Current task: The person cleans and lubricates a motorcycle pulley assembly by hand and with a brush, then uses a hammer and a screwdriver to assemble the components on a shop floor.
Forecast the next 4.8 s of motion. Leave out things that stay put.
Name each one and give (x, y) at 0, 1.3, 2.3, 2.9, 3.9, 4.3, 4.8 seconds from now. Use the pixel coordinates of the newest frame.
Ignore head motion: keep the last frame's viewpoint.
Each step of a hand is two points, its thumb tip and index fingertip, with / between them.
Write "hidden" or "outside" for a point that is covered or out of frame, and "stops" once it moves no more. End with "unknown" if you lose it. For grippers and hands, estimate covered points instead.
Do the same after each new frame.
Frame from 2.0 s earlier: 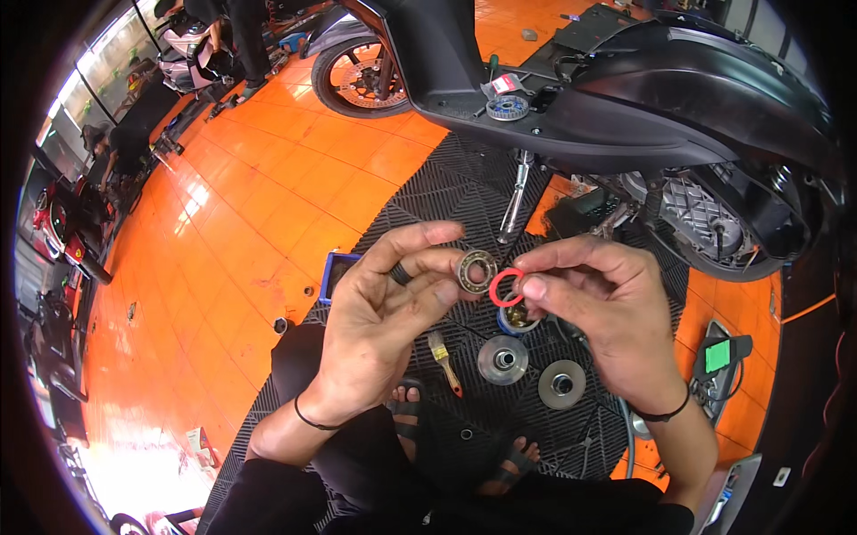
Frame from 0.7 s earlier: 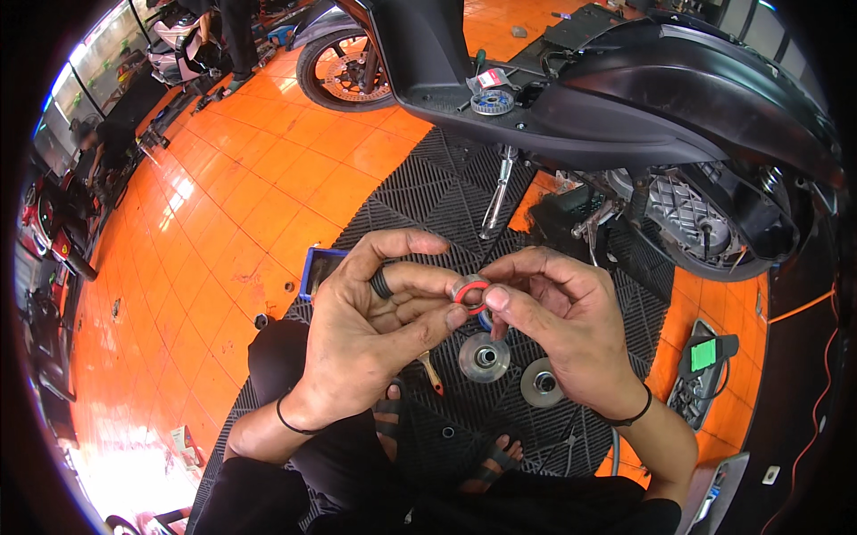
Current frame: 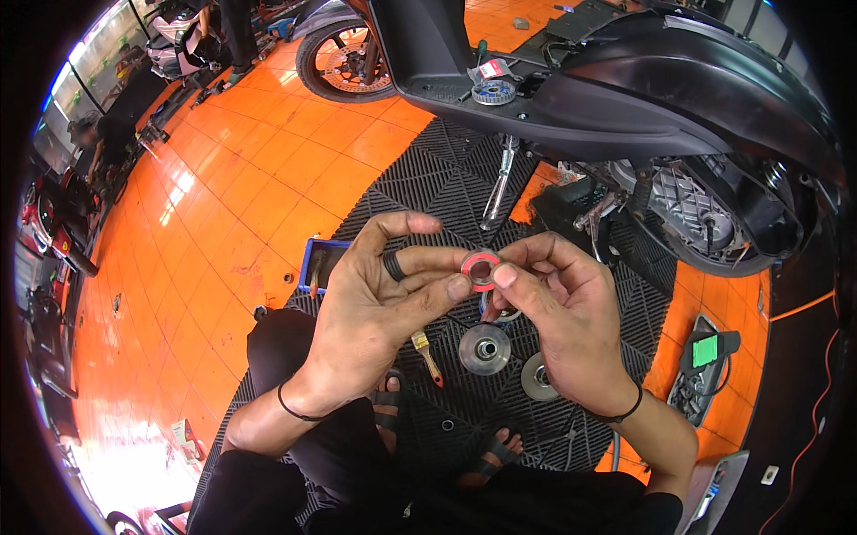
small steel ball bearing: (482, 269) (474, 291) (565, 300) (555, 404) (570, 380) (549, 377) (528, 374)
red bearing seal ring: (482, 270) (470, 291) (521, 282) (538, 410) hidden hidden (519, 379)
steel pulley half with long hub: (485, 349) (485, 349) (485, 349) (487, 349) (511, 380) (519, 375) (520, 375)
left hand: (455, 281)/(435, 224) (448, 316)/(453, 298) (464, 342)/(443, 297) (485, 358)/(478, 334) (483, 355)/(499, 362) (491, 358)/(496, 372) (497, 355)/(502, 370)
right hand: (496, 276)/(492, 263) (485, 294)/(483, 283) (542, 279)/(533, 281) (547, 411)/(539, 411) (556, 387)/(554, 381) (536, 388)/(540, 384) (507, 397)/(523, 378)

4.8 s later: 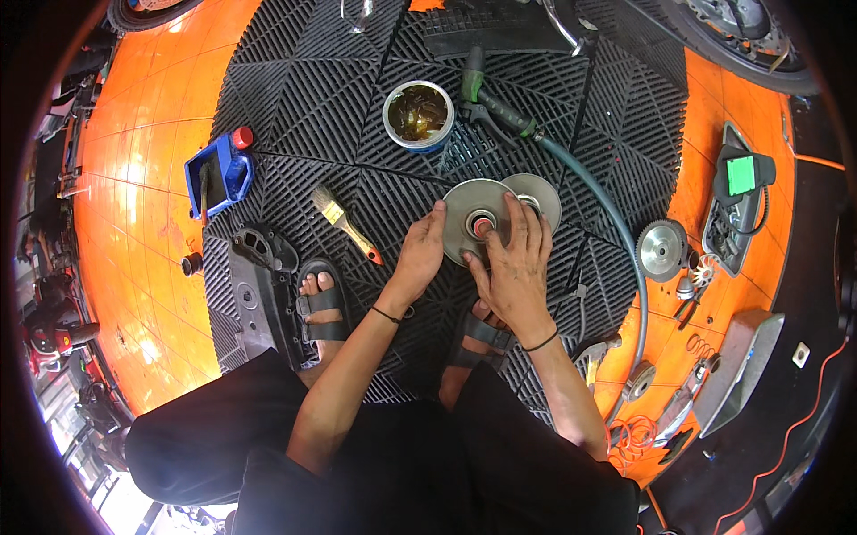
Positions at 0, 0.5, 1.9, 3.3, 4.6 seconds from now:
steel pulley half with long hub: (479, 223) (476, 222) (460, 216) (478, 222) (478, 222)
dark grey rag: hidden hidden hidden (587, 410) (545, 388)
left hand: (440, 200)/(461, 215) (438, 202)/(460, 217) (405, 182)/(427, 192) (562, 388)/(591, 370) (576, 215)/(564, 209)
right hand: (472, 258)/(487, 225) (461, 251)/(480, 221) (464, 229)/(468, 224) (573, 423)/(564, 417) (570, 368)/(592, 355)

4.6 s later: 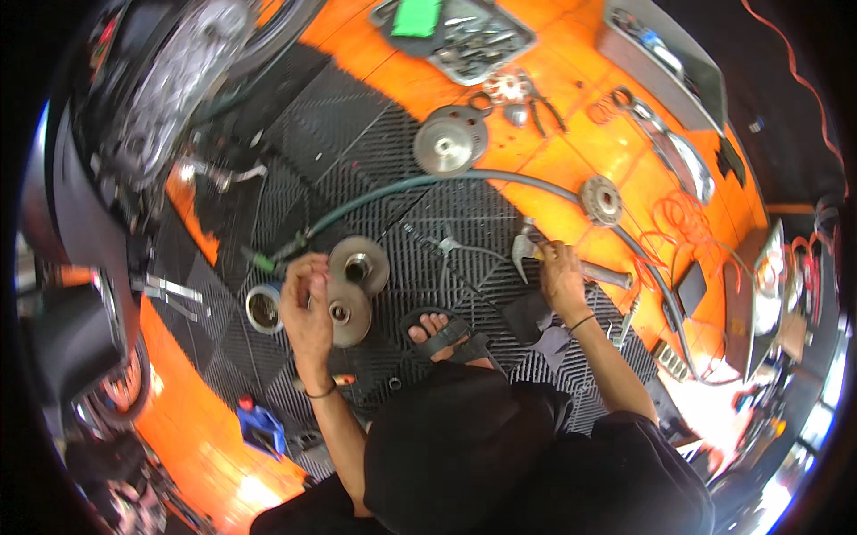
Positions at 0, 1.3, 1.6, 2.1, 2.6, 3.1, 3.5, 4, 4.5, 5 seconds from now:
claw hammer with yellow handle: (556, 259) (542, 253) (537, 264) (537, 264) (537, 264) (537, 264) (537, 264) (537, 264) (537, 264) (548, 262)
long steel socket: hidden hidden hidden hidden hidden hidden (528, 26) (353, 316) stops
left hand: (322, 271)/(325, 269) (329, 339)/(303, 335) (346, 309)/(318, 296) (350, 312)/(318, 290) (341, 314)/(311, 293) (318, 308)/(298, 295) (313, 314)/(300, 306) (364, 316)/(317, 289) (360, 309)/(322, 290) (367, 307)/(338, 291)
right hand: (548, 271)/(546, 244) (546, 260)/(540, 235) (531, 252)/(531, 236) (527, 255)/(529, 241) (523, 179)/(532, 171) (515, 45)/(499, 36) (512, 32)/(519, 22) (364, 319)/(346, 308) (360, 319)/(341, 306) (546, 263)/(547, 237)

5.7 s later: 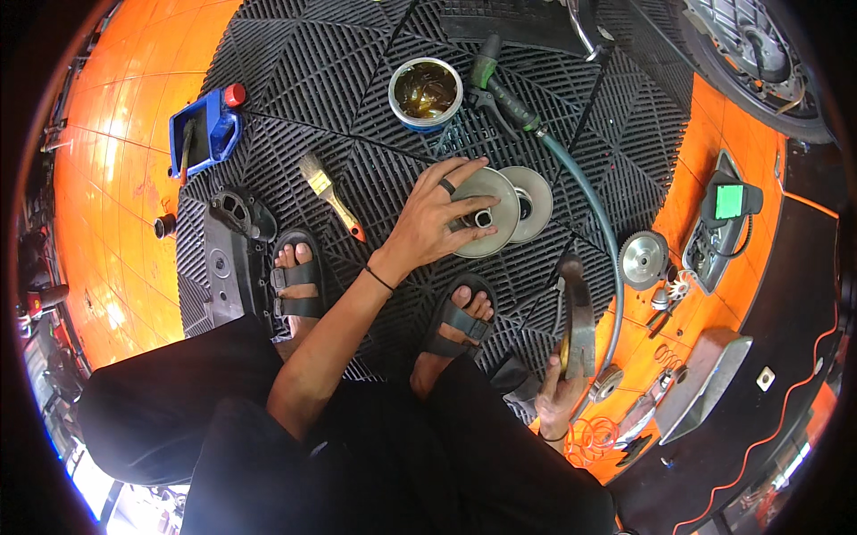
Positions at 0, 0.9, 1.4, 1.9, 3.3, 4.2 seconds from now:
steel pulley half with long hub: (477, 211) (480, 213) (482, 214) (480, 215) (485, 223) (479, 182)
claw hammer with yellow handle: (572, 337) (526, 285) (528, 288) (530, 272) (559, 291) (543, 308)
long steel socket: (477, 218) (477, 217) (479, 219) (475, 218) (479, 226) (420, 161)
left hand: (487, 235)/(501, 204) (474, 233)/(499, 204) (479, 236)/(503, 203) (481, 234)/(498, 202) (484, 241)/(496, 210) (417, 146)/(430, 143)
right hand: (552, 359)/(563, 345) (519, 324)/(531, 310) (520, 329)/(533, 314) (524, 312)/(538, 303) (542, 323)/(550, 315) (531, 334)/(549, 332)

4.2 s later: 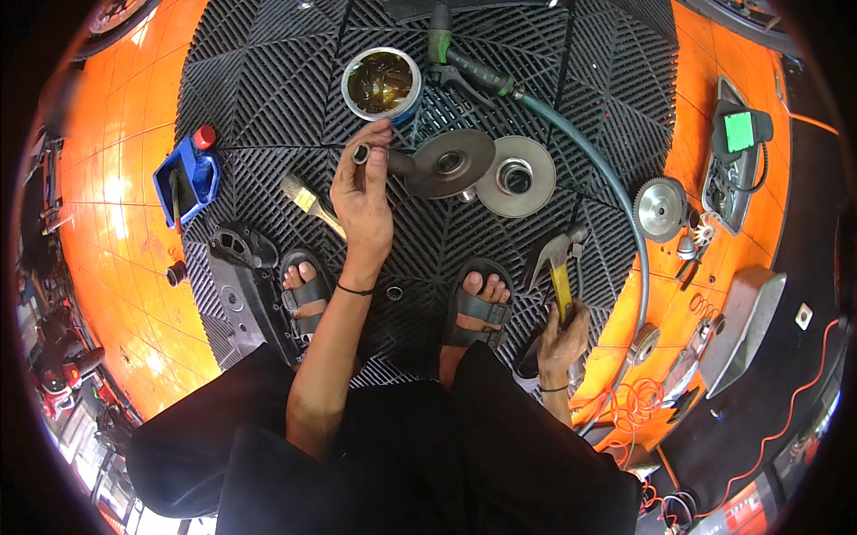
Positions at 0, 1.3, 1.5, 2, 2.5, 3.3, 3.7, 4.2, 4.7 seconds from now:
steel pulley half with long hub: (450, 165) (440, 228) (445, 237) (444, 231) (401, 254) (432, 193) (430, 198) (432, 198) (446, 195)
claw hammer with yellow handle: (561, 276) (559, 279) (559, 279) (559, 279) (559, 279) (559, 279) (559, 279) (559, 279) (586, 270)
long steel socket: (383, 159) (339, 172) (342, 176) (353, 173) (379, 177) (396, 189) (425, 208) (422, 207) (431, 204)
left hand: (373, 146)/(390, 137) (317, 158)/(338, 141) (320, 159)/(341, 144) (349, 159)/(365, 145) (363, 157)/(378, 152) (420, 193)/(405, 165) (444, 218)/(439, 189) (441, 215)/(434, 189) (454, 209)/(443, 188)
right hand: (554, 305)/(572, 300) (442, 240)/(484, 208) (432, 263)/(474, 231) (395, 297)/(449, 264) (426, 288)/(444, 252) (435, 212)/(434, 190) (430, 217)/(434, 191) (522, 262)/(561, 234) (578, 301)/(574, 289)

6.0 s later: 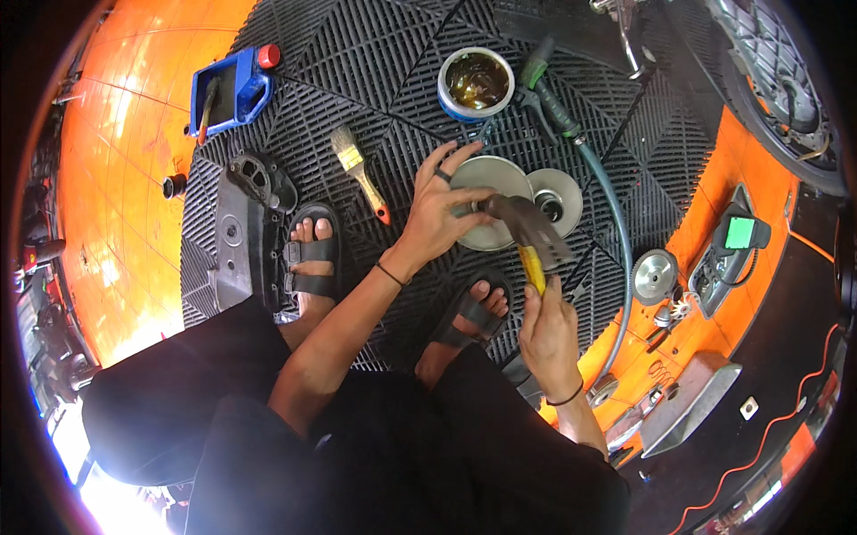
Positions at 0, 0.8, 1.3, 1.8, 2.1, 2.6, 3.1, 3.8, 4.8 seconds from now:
steel pulley half with long hub: (487, 203) (487, 198) (486, 185) (483, 183) (483, 183) (483, 183) (475, 194) (424, 215) (424, 215)
claw hammer with yellow handle: (532, 251) (555, 255) (590, 277) (585, 356) (583, 358) (570, 369) hidden hidden hidden
long steel socket: (474, 206) (483, 202) (481, 189) (396, 122) (421, 134) (416, 141) stops
left hand: (487, 221)/(495, 195) (492, 211)/(495, 183) (486, 197)/(494, 170) (415, 118)/(403, 102) (431, 138)/(425, 113) (391, 50)/(396, 40) (280, 303)/(293, 283) (267, 331)/(262, 326) (291, 370)/(282, 366)
right hand: (536, 293)/(542, 284) (536, 294)/(547, 278) (571, 308)/(570, 301) (569, 364)/(576, 370) (565, 361)/(584, 362) (491, 297)/(501, 279) (445, 202)/(422, 188) unknown

